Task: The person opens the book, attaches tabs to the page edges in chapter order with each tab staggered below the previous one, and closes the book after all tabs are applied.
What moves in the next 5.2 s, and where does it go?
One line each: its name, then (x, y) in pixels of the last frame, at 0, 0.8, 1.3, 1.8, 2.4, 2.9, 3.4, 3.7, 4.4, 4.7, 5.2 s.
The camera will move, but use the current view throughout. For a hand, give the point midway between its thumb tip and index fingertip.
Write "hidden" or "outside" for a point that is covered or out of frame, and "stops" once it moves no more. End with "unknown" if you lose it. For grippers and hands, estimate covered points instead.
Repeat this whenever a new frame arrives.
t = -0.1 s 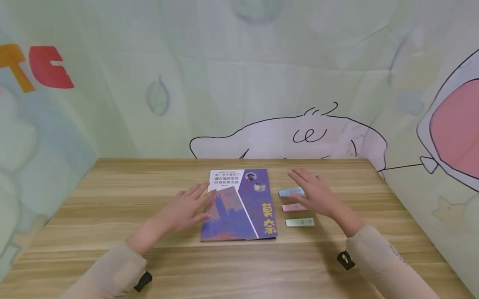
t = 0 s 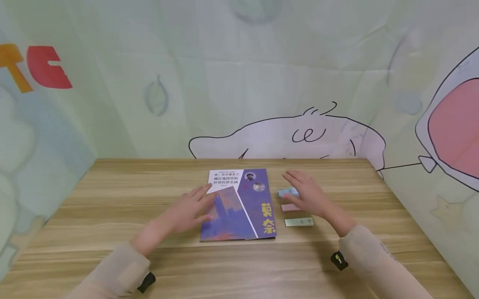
left hand: (208, 203) (219, 216) (218, 217) (219, 217) (219, 217) (219, 217) (226, 214) (235, 213) (241, 203) (239, 192) (230, 177)
right hand: (273, 185) (260, 196) (260, 197) (261, 195) (259, 208) (259, 210) (259, 204) (257, 201) (248, 193) (242, 188) (224, 188)

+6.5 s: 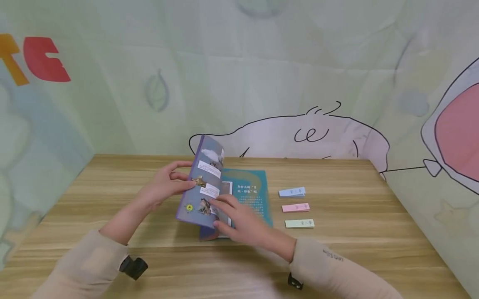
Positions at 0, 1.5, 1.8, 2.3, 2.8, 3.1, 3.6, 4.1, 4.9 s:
purple illustrated book: (222, 199) (203, 201) stops
left hand: (187, 173) (130, 189) (131, 197) (131, 202) (150, 199) (183, 198) (190, 194) (194, 190) (221, 188)
right hand: (203, 210) (184, 243) (182, 244) (180, 247) (180, 248) (180, 248) (180, 246) (187, 233) (234, 208)

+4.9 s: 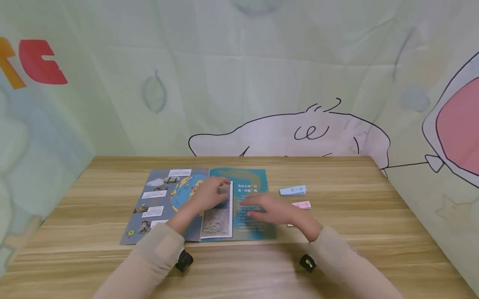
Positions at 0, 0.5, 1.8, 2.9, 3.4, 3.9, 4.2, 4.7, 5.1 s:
pink sticky tab pad: (299, 205) hidden (297, 207) (289, 202) (277, 210) (270, 220) (266, 226) (260, 236) (258, 237)
left hand: (221, 189) (242, 194) (279, 211) (275, 204) (263, 212) (256, 222) (252, 228) (247, 238) (245, 239)
right hand: (235, 209) (264, 204) (288, 208) (282, 204) (272, 212) (265, 221) (261, 228) (254, 235) (251, 237)

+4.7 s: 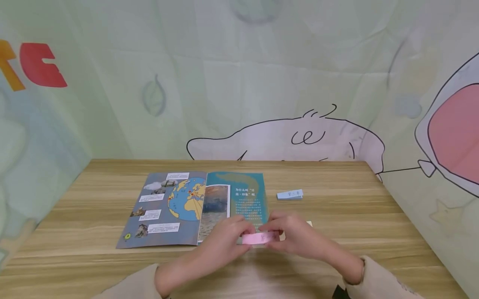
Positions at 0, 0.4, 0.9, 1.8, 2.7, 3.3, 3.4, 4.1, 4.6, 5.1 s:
pink sticky tab pad: (257, 238) (255, 240) (254, 242) (250, 245) (241, 258) (238, 263) stops
single pink sticky tab: hidden hidden hidden (251, 243) (254, 239) (256, 232) (258, 229) (265, 202) (267, 189) (269, 185)
left hand: (245, 241) (243, 242) (242, 242) (238, 243) (227, 257) (224, 264) (224, 263) (239, 211) (248, 201) (252, 196)
right hand: (252, 238) (249, 240) (250, 240) (246, 240) (250, 236) (252, 229) (253, 226) (259, 200) (261, 186) (262, 180)

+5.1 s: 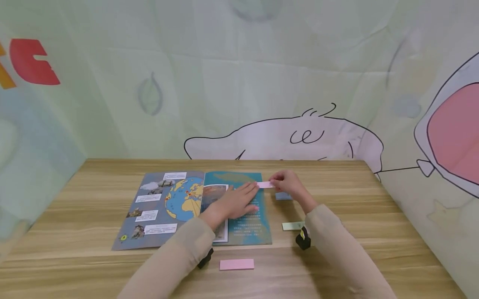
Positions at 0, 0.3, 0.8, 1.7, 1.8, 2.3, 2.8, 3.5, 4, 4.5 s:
left hand: (250, 196) (252, 195) (254, 192) (257, 191) (257, 191) (255, 188) (251, 192) (254, 189) (249, 189) (243, 187)

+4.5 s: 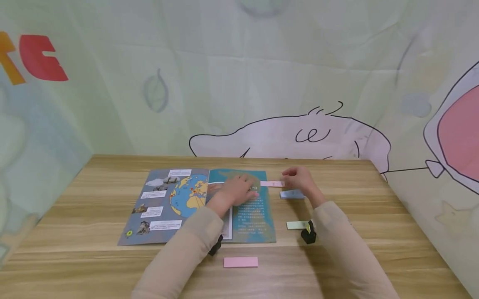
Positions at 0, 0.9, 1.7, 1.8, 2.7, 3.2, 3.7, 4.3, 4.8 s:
left hand: (247, 186) (231, 207) (228, 232) stops
right hand: (274, 175) (267, 196) (262, 215) (262, 215) (265, 214) (264, 215) (265, 214) (263, 212) (261, 211)

